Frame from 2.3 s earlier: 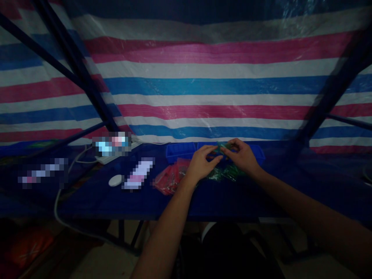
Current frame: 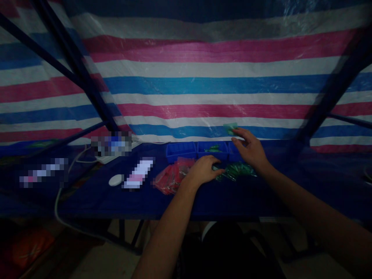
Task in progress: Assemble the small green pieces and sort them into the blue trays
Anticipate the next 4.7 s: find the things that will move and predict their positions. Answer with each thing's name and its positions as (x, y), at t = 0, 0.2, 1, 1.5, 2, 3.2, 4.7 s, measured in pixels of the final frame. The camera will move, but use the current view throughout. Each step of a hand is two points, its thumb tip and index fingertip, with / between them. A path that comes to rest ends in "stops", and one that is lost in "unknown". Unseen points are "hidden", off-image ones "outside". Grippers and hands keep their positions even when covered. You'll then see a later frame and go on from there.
small green plastic bag: (231, 129) (232, 129) (215, 148) hidden hidden hidden hidden
small green plastic bag: hidden (220, 173) (215, 165) (215, 154) (217, 148) (219, 147) (215, 149)
left hand: (226, 171)/(224, 163) (226, 172)/(223, 165) (219, 164)/(224, 162) (218, 150)/(216, 148) (217, 151)/(214, 144) (218, 153)/(217, 146) (217, 153)/(218, 147)
right hand: (234, 139)/(232, 132) (234, 140)/(232, 130) (223, 151)/(220, 149) (217, 161)/(215, 151) (221, 153)/(222, 147) (224, 148)/(227, 145) (223, 149)/(220, 149)

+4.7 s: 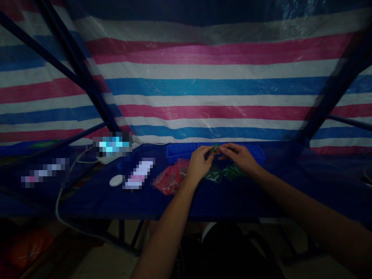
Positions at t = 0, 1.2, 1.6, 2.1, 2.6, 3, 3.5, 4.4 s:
small green plastic bag: (215, 150) (211, 150) (213, 148) (238, 127) (216, 150) (216, 149) (216, 149) hidden
small green plastic bag: hidden hidden hidden hidden hidden hidden (217, 170) (218, 148)
left hand: (217, 154)/(218, 148) (214, 153)/(213, 144) (217, 155)/(214, 147) (224, 172)/(223, 163) (217, 167)/(220, 163) (213, 159)/(217, 157) (212, 152)/(215, 150) (216, 152)/(214, 143)
right hand: (223, 150)/(220, 150) (221, 153)/(218, 154) (223, 150)/(219, 149) (243, 135)/(241, 127) (223, 159)/(218, 154) (222, 157)/(218, 154) (216, 181)/(210, 173) (223, 152)/(225, 146)

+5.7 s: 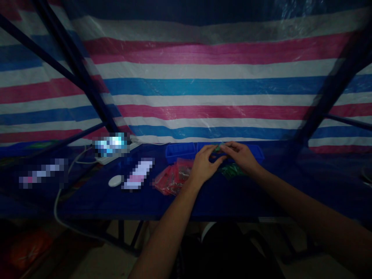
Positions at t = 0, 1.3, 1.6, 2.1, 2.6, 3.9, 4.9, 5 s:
small green plastic bag: (219, 149) (218, 149) (216, 147) (215, 147) (216, 148) (231, 126) (214, 148) (215, 147)
left hand: (223, 156)/(222, 146) (211, 152)/(216, 151) (217, 153)/(218, 149) (213, 151)/(213, 147) (208, 152)/(213, 151) (225, 169)/(222, 162) (213, 163)/(219, 163) (213, 160)/(219, 160)
right hand: (223, 148)/(223, 149) (226, 149)/(222, 147) (224, 152)/(217, 151) (222, 150)/(221, 142) (223, 152)/(222, 152) (231, 145)/(229, 131) (221, 159)/(216, 151) (222, 155)/(217, 149)

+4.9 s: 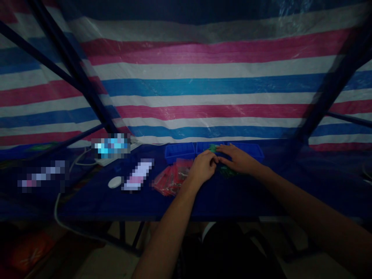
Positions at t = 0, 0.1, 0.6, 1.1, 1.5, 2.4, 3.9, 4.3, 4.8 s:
small green plastic bag: (213, 162) (214, 157) (214, 149) (215, 148) stops
left hand: (212, 163)/(218, 163) (212, 160)/(218, 160) (213, 149)/(209, 141) (214, 150)/(213, 145) (215, 151)/(213, 144) (216, 155)/(215, 148) (213, 151)/(209, 143) (219, 154)/(220, 147) (213, 149)/(214, 147)
right hand: (220, 159)/(215, 151) (221, 155)/(216, 149) (219, 155)/(218, 150) (221, 151)/(222, 146) (219, 154)/(219, 148) (219, 157)/(217, 149) (219, 151)/(221, 148) stops

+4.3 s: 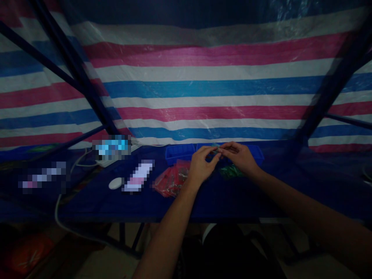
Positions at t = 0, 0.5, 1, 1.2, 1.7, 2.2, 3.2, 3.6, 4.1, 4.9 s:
small green plastic bag: hidden hidden hidden hidden hidden (227, 171) (220, 160) (218, 152) (215, 150) (217, 148)
left hand: (220, 155)/(220, 148) (214, 150)/(215, 148) (217, 152)/(216, 148) (221, 155)/(221, 148) (215, 150)/(214, 145) (227, 165)/(224, 159) (219, 163)/(221, 156) (218, 154)/(215, 147) (215, 154)/(215, 148) (216, 151)/(217, 145)
right hand: (221, 150)/(221, 149) (220, 151)/(221, 147) (221, 150)/(223, 148) (221, 153)/(219, 149) (220, 153)/(219, 149) (224, 147)/(226, 143) (229, 149)/(227, 148) (223, 153)/(224, 149) (224, 147)/(223, 148) (221, 154)/(222, 151)

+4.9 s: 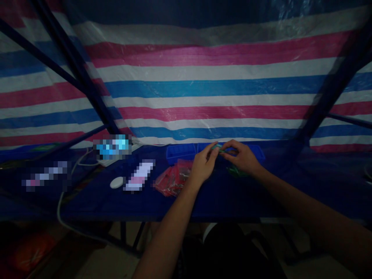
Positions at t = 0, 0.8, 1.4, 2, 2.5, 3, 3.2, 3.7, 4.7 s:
small green plastic bag: (218, 147) (216, 148) (215, 149) (215, 149) (219, 148) (216, 148) (213, 148) (233, 130) (206, 149)
left hand: (217, 151)/(218, 144) (220, 155)/(220, 149) (216, 152)/(213, 144) (215, 152)/(215, 148) (223, 156)/(219, 144) (215, 152)/(215, 145) (215, 150)/(211, 141) (229, 169)/(227, 162) (225, 173)/(226, 165)
right hand: (222, 154)/(223, 150) (222, 150)/(219, 148) (221, 153)/(221, 148) (223, 148)/(222, 146) (224, 149)/(227, 146) (224, 147)/(223, 148) (222, 150)/(219, 150) (235, 138)/(234, 130) (212, 158)/(204, 153)

